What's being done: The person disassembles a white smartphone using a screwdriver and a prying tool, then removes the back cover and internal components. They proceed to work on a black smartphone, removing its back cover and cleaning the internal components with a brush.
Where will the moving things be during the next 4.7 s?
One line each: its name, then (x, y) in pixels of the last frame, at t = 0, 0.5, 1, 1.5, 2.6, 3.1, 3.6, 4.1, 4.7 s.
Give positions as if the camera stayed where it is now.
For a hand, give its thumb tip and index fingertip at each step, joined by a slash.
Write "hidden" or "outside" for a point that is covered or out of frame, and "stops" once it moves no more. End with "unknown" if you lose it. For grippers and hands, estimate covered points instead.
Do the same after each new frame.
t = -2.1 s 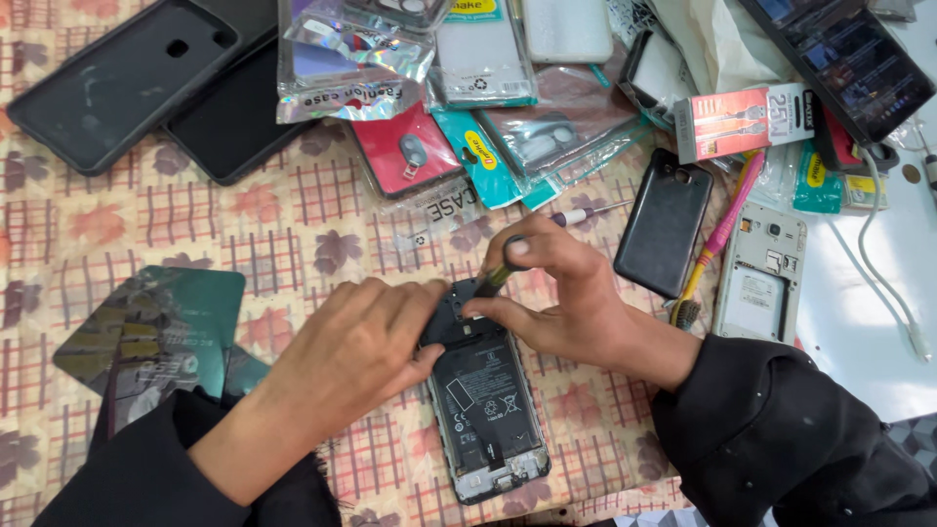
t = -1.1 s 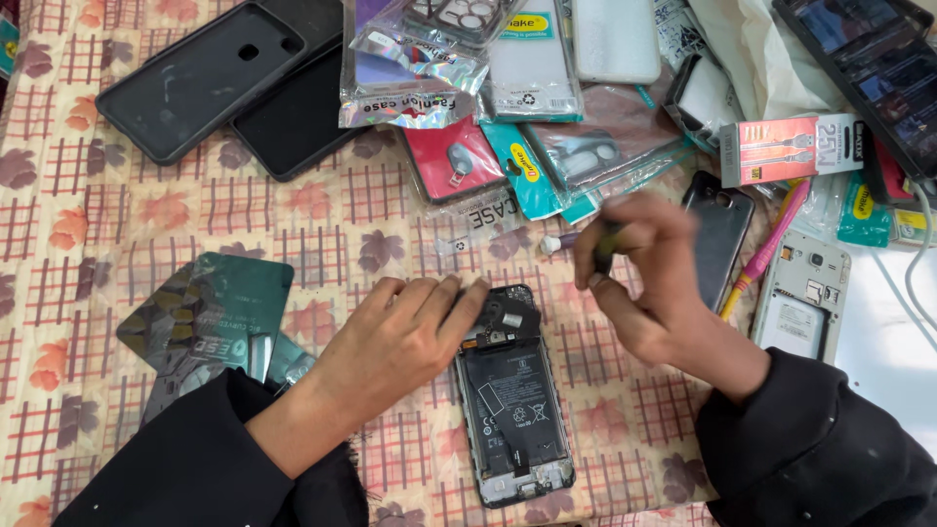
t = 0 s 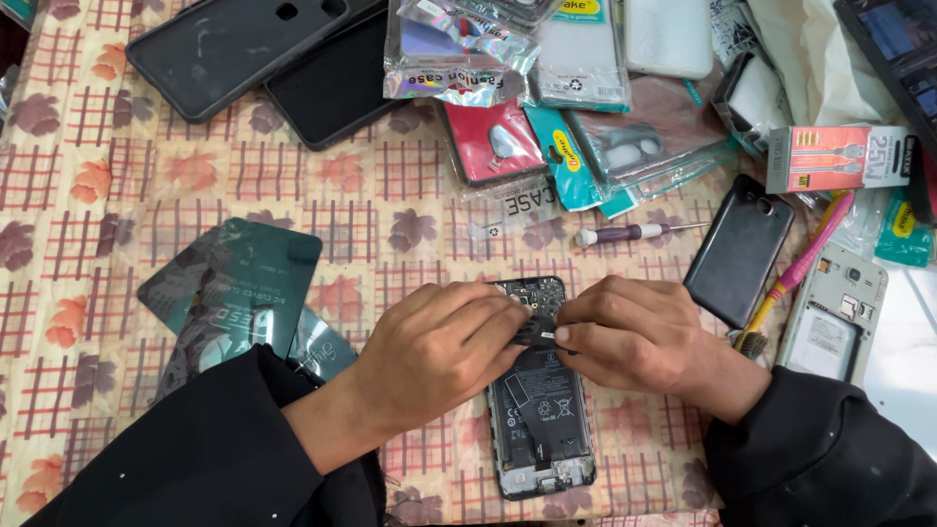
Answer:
green and black screwdriver: hidden hidden hidden hidden (728, 347) (712, 381) (682, 381) (680, 379) (688, 384)
black plastic motherboard cover: (536, 331) (556, 350) (559, 350) (534, 357) (547, 442) (549, 438) stops
left hand: (517, 348)/(519, 309) (513, 338)/(531, 311) (517, 340)/(530, 315) (529, 371)/(526, 343) (557, 462)/(583, 447) (558, 458)/(575, 436) (555, 468)/(573, 439) (549, 443)/(551, 425) (546, 442)/(550, 423)
right hand: (554, 342)/(572, 320) (571, 353)/(591, 329) (566, 362)/(599, 359) (560, 353)/(581, 324) (655, 388)/(720, 297) (648, 435)/(658, 389) (641, 427)/(763, 318) (659, 426)/(677, 367) (645, 425)/(655, 372)

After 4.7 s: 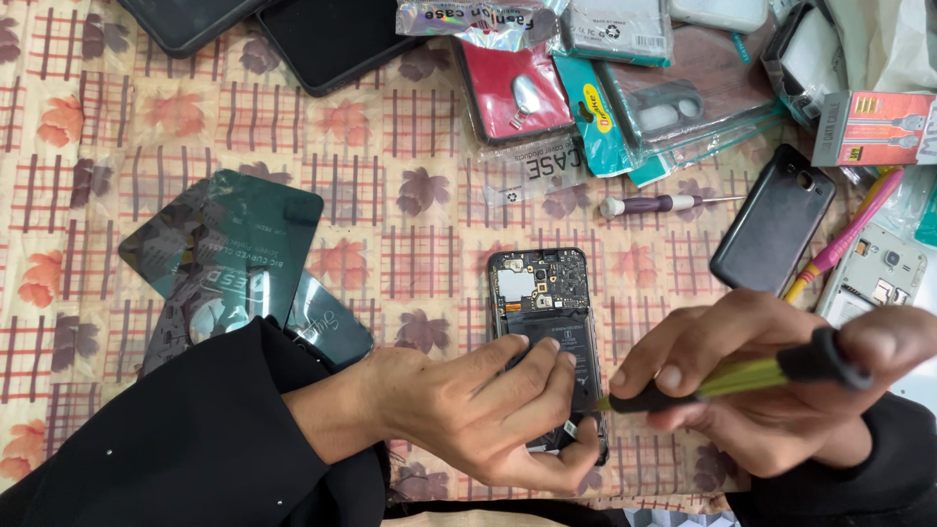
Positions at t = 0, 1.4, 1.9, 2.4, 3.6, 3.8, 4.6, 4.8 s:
green and black screwdriver: (725, 381) (744, 376) (631, 371) (624, 356) (613, 371) (607, 338) (462, 222) (457, 188)
black plastic motherboard cover: (568, 425) (568, 413) (565, 419) (559, 409) (559, 393) (558, 397) (411, 186) (419, 191)
left hand: (563, 432)/(568, 412) (562, 418)/(571, 405) (570, 403)/(576, 409) (574, 386)/(568, 388) (564, 394)/(556, 363) (564, 389)/(558, 367) (407, 226)/(414, 161) (407, 227)/(408, 171)
right hand: (671, 419)/(691, 366) (696, 417)/(685, 413) (600, 407)/(600, 355) (590, 397)/(588, 327) (573, 371)/(569, 257) (579, 364)/(566, 255) (481, 241)/(452, 148) (507, 206)/(484, 108)

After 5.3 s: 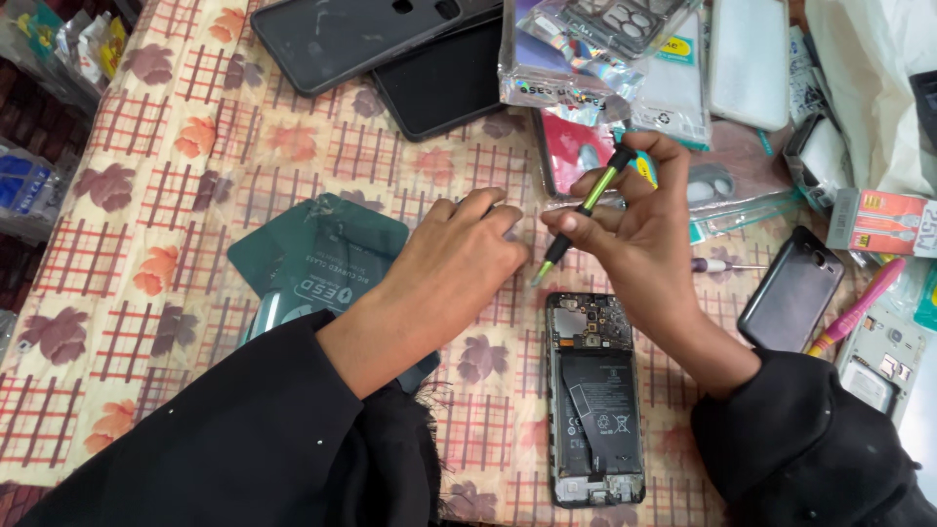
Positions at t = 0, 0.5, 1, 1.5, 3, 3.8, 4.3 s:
green and black screwdriver: (584, 209) (592, 238) stops
left hand: (486, 270)/(505, 261) (478, 258)/(494, 230) (486, 257)/(507, 217) (531, 336)/(545, 318) (550, 355)/(556, 300) (550, 358)/(556, 305) (551, 366)/(558, 300)
right hand: (565, 218)/(625, 143) (603, 304)/(578, 263) (600, 374)/(571, 339) (590, 373)/(573, 351) (613, 375)/(609, 349) (612, 370)/(608, 343) (610, 372)/(595, 298)

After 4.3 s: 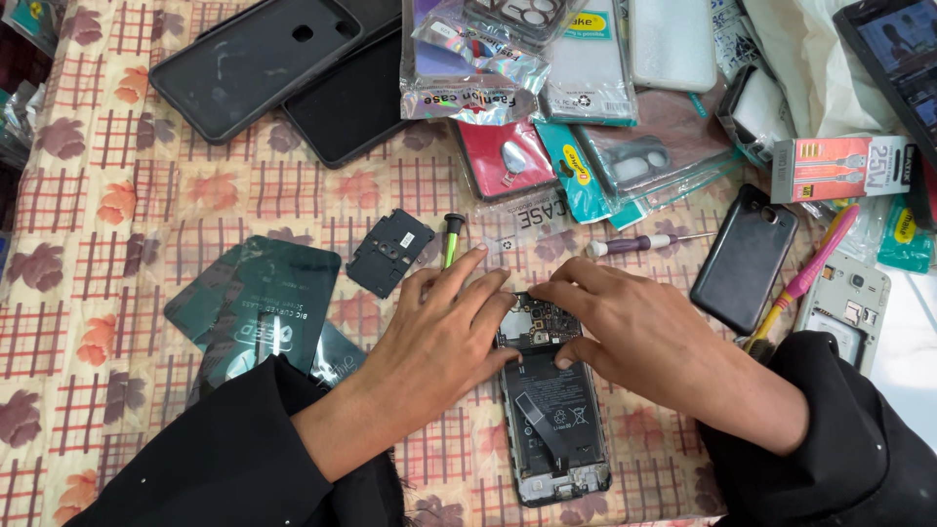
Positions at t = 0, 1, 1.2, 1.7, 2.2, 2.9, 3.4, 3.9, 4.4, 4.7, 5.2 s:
purple and white screwdriver: (646, 243) (646, 243) (636, 239) (653, 282) (618, 277) (606, 282) (641, 249) stops
pink and yellow toothbrush: (802, 278) (802, 278) (802, 278) (802, 278) (802, 278) (802, 278) (802, 278) (800, 277) (824, 235) (631, 326) (616, 330)
phone motherboard: (537, 321) (537, 321) (537, 321) (537, 321) (537, 321) (553, 367) (564, 369) (576, 376) (576, 391) (576, 397) (567, 412)
left hand: (510, 361)/(506, 296) (501, 359)/(513, 326) (505, 377)/(527, 350) (512, 375)/(533, 353) (491, 373)/(527, 313) (505, 361)/(538, 324) (536, 392)/(527, 375) (547, 425)/(554, 366) (554, 523)/(543, 394) outside/(530, 403) (556, 522)/(517, 412)
right hand: (567, 358)/(540, 288) (663, 247)/(663, 197) (648, 258)/(638, 221) (660, 302)/(659, 282) (643, 287)/(614, 267) (619, 317)/(583, 294) (666, 215)/(664, 200) (819, 297)/(796, 260) (805, 270)/(815, 234) (680, 338)/(646, 305) (677, 345)/(641, 318)

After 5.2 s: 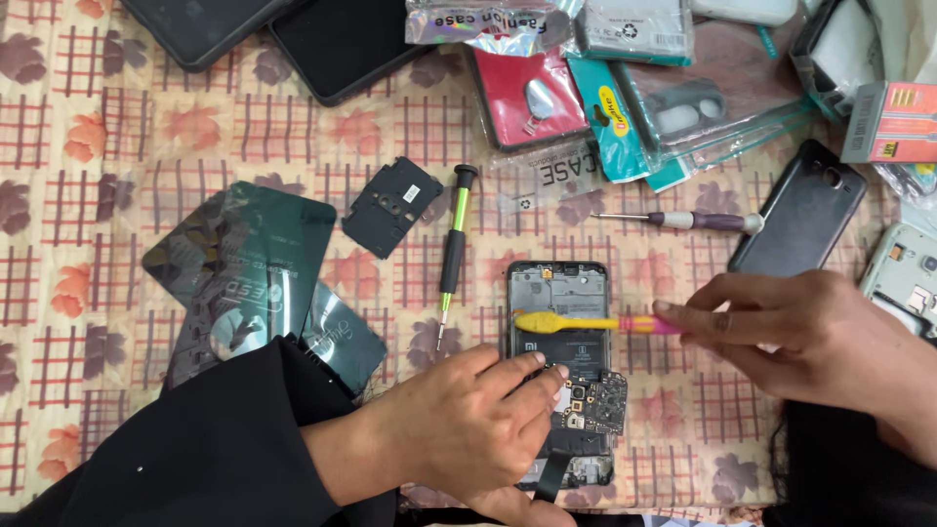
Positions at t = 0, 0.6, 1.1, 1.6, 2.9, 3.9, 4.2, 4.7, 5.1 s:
pink and yellow toothbrush: (651, 325) (688, 294) (723, 318) (742, 252) (702, 438) (736, 431) (704, 438) (683, 439) (666, 454)
phone motherboard: (583, 401) (582, 408) (580, 395) (578, 385) (591, 348) stops
opened black smartphone: (561, 373) (561, 373) (563, 379) (561, 380) (568, 352) stops
left hand: (563, 518)/(527, 395) (571, 517)/(523, 402) (573, 462)/(526, 390) (560, 436)/(543, 358) (549, 399)/(574, 335) (538, 390)/(576, 330) stops
right hand: (711, 332)/(674, 301) (718, 313)/(693, 304) (766, 309)/(728, 288) (772, 274)/(747, 250) (749, 471)/(695, 429) (758, 469)/(720, 428) (744, 458)/(711, 439) (727, 461)/(676, 432) (722, 470)/(683, 434)

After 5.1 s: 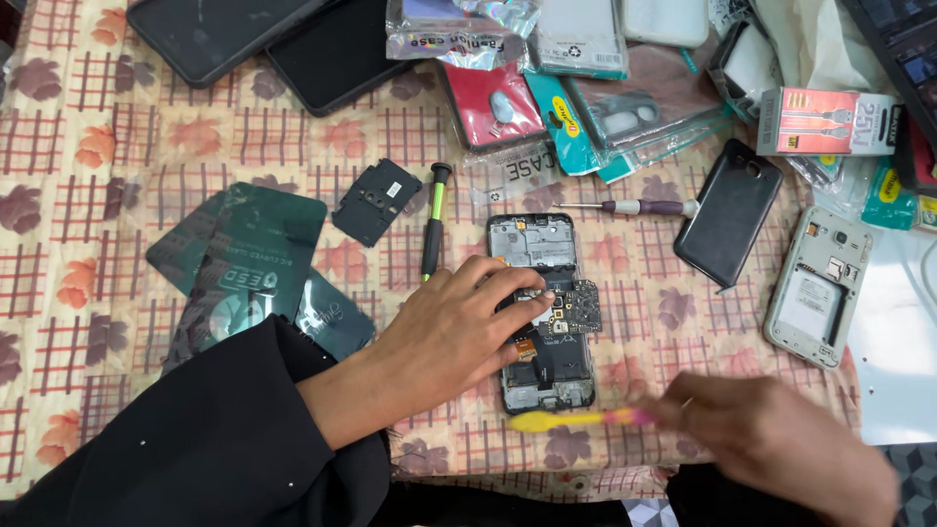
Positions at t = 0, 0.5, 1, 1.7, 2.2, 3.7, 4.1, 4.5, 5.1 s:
pink and yellow toothbrush: (634, 417) (775, 191) (761, 200) stops
phone motherboard: (561, 307) (560, 327) (555, 309) (542, 248) (535, 243) (530, 246) (530, 245) (534, 251) (537, 249)
left hand: (515, 360)/(543, 301) (511, 367)/(541, 318) (509, 336)/(522, 306) (506, 294)/(506, 249) (505, 295)/(504, 240) (485, 299)/(502, 259) (481, 306)/(507, 256) (476, 307)/(500, 248) (476, 311)/(513, 260)
right hand: (687, 431)/(649, 399) (798, 229)/(799, 188) (588, 345)/(547, 290) (586, 267)/(575, 242) (580, 267)/(562, 250) (563, 277)/(561, 260) (565, 266)/(560, 241) (570, 258)/(564, 225) (575, 271)/(572, 245)

